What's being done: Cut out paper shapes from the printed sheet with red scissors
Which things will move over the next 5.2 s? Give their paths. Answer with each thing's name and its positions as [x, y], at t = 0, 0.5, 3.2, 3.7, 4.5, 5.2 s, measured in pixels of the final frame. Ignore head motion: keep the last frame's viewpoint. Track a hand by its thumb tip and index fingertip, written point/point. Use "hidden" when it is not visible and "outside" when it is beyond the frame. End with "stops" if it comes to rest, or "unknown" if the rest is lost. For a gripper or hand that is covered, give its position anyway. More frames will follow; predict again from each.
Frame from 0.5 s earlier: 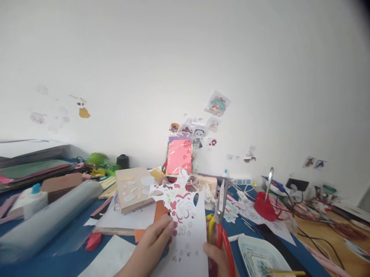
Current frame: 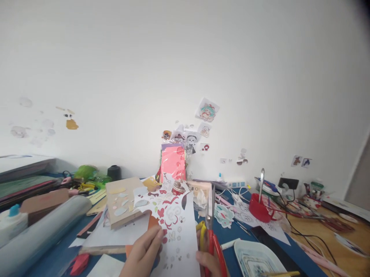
red and yellow scissors: [209, 227] [202, 227] hidden hidden [201, 234] [198, 236]
left hand: [169, 229]/[160, 248] [167, 229]/[165, 242] [160, 226]/[159, 238] [160, 226]/[159, 238] [162, 225]/[158, 241] [162, 225]/[159, 241]
right hand: [198, 254]/[200, 230] [193, 256]/[198, 244] unknown

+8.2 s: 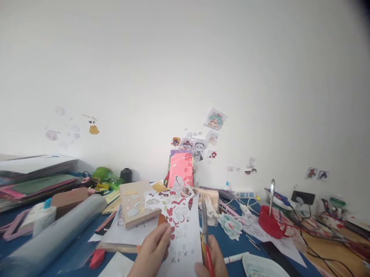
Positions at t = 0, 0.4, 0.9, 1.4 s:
red and yellow scissors: [206, 239] [206, 237] [211, 233] [213, 232]
printed paper sheet: [183, 229] [182, 228] [187, 230] [195, 227]
left hand: [175, 224]/[169, 241] [177, 225]/[170, 242] [163, 218]/[163, 226] [160, 208]/[162, 216]

